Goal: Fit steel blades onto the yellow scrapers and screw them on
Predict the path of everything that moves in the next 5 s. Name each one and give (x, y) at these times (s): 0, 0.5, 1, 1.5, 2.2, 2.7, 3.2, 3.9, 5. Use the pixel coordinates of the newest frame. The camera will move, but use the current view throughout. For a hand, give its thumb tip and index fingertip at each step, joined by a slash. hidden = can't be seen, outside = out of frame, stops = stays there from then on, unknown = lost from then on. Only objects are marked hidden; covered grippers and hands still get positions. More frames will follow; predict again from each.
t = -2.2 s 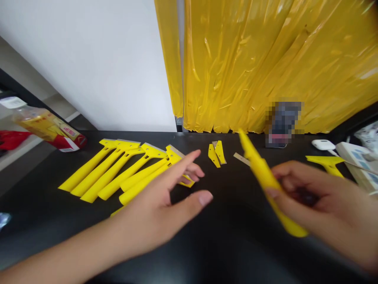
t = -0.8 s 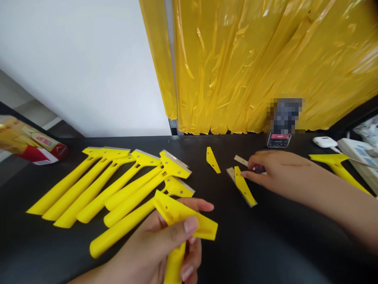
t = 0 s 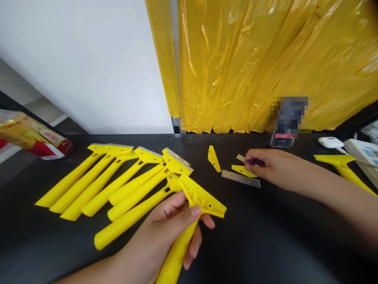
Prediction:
yellow scraper handle: (185, 234) (184, 232) (182, 236) (181, 236) (180, 244) (179, 245) (179, 247) (185, 254) (184, 256)
steel scraper blade: (241, 179) (237, 192) (231, 191) (231, 195) (234, 201) (234, 203) (235, 202) (222, 208) (215, 212)
yellow blade cover plate: (244, 170) (245, 183) (236, 184) stops
small screwdriver with translucent handle: (257, 163) hidden hidden hidden hidden hidden hidden (247, 198) (236, 204)
left hand: (203, 201)/(208, 221) (200, 200)/(202, 215) (203, 202)/(204, 216) (202, 199)/(202, 214) (202, 199)/(206, 218) (202, 199)/(206, 219) (201, 198)/(205, 217) (212, 213)/(218, 217) (210, 208)/(214, 218)
right hand: (248, 166)/(251, 170) (238, 185)/(239, 185) (234, 188)/(228, 184) (237, 194)/(235, 196) (240, 200)/(234, 198) (246, 200)/(238, 199) (243, 199)/(236, 199) (221, 209)/(236, 218) (211, 211)/(227, 219)

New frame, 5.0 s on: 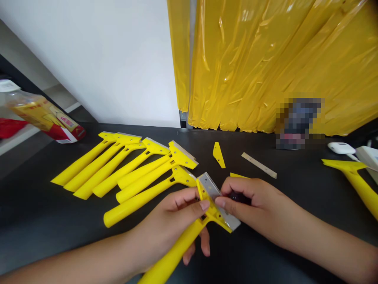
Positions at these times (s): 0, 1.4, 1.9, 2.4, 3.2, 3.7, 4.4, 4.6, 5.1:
yellow scraper handle: (187, 238) (186, 234) (186, 238) (184, 239) (186, 244) (182, 237) (181, 223) (186, 225) (206, 277)
steel scraper blade: (220, 200) (219, 197) (216, 189) (216, 190) (216, 195) (213, 190) (239, 242) (246, 239) (244, 244)
yellow blade cover plate: (241, 177) (223, 193) (211, 198) (211, 199) (212, 204) (207, 198) (227, 244) (232, 240) (235, 252)
small screwdriver with translucent handle: (239, 197) (239, 180) (232, 190) (236, 188) (233, 192) (238, 189) (234, 197) (239, 196) (243, 221)
left hand: (214, 198)/(217, 207) (211, 194)/(219, 204) (216, 199)/(217, 208) (217, 202)/(216, 209) (217, 204)/(218, 216) (211, 197)/(214, 210) (203, 231)/(221, 212) (210, 240)/(222, 210) (245, 256)/(238, 274)
right hand: (214, 201)/(228, 211) (221, 186)/(232, 195) (211, 192)/(220, 199) (215, 189)/(220, 200) (210, 203)/(221, 208) (217, 195)/(224, 207) (216, 204)/(222, 220) (217, 202)/(224, 214) (215, 230)/(233, 242)

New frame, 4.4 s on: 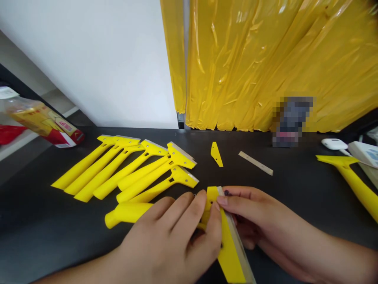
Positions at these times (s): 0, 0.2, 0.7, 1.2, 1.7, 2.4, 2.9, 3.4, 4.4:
yellow scraper handle: (180, 221) (185, 222) (206, 271) (167, 211) (170, 216) (178, 226) (174, 223) (175, 224) (176, 225)
steel scraper blade: (236, 236) (242, 233) (241, 238) (186, 161) (191, 166) (201, 176) (197, 171) (199, 172) (199, 173)
yellow blade cover plate: (224, 238) (229, 234) (232, 246) (184, 170) (189, 175) (198, 186) (194, 180) (196, 182) (197, 183)
small screwdriver with translucent handle: (230, 194) (235, 193) (240, 216) hidden hidden (229, 181) (230, 190) (232, 193) hidden
left hand: (201, 227)/(219, 209) (208, 235)/(220, 206) (241, 249)/(236, 267) (190, 170)/(200, 181) (194, 174)/(202, 181) (204, 184)/(216, 194) (200, 179)/(209, 189) (203, 181)/(206, 196) (202, 182)/(206, 198)
right hand: (213, 201)/(220, 217) (214, 199)/(221, 210) (214, 226)/(230, 237) (225, 203)/(197, 195) (219, 193)/(206, 192) (213, 185)/(221, 192) (223, 172)/(221, 193) (217, 186)/(218, 195) (213, 185)/(218, 198)

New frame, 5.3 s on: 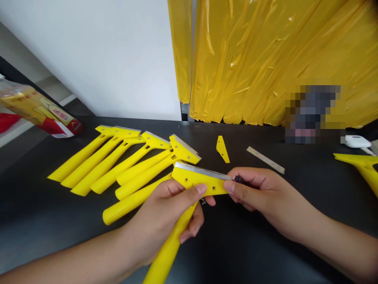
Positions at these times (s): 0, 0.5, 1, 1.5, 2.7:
yellow scraper handle: (177, 230) (174, 216) (175, 214) (174, 214) (178, 216)
steel scraper blade: (204, 171) (192, 161) (192, 162) (191, 160) (198, 169)
yellow blade cover plate: (200, 181) (190, 170) (191, 171) (189, 170) (196, 178)
small screwdriver with translucent handle: (240, 181) (234, 169) (231, 170) (232, 170) (258, 169)
small silver screw: hidden (204, 193) (204, 193) (204, 193) (205, 179)
left hand: (207, 182)/(211, 205) (198, 171)/(195, 195) (198, 171)/(195, 194) (199, 169)/(195, 192) (201, 178)/(198, 201)
right hand: (222, 184)/(230, 199) (235, 152)/(234, 166) (227, 157)/(228, 168) (229, 157)/(230, 168) (272, 163)/(264, 164)

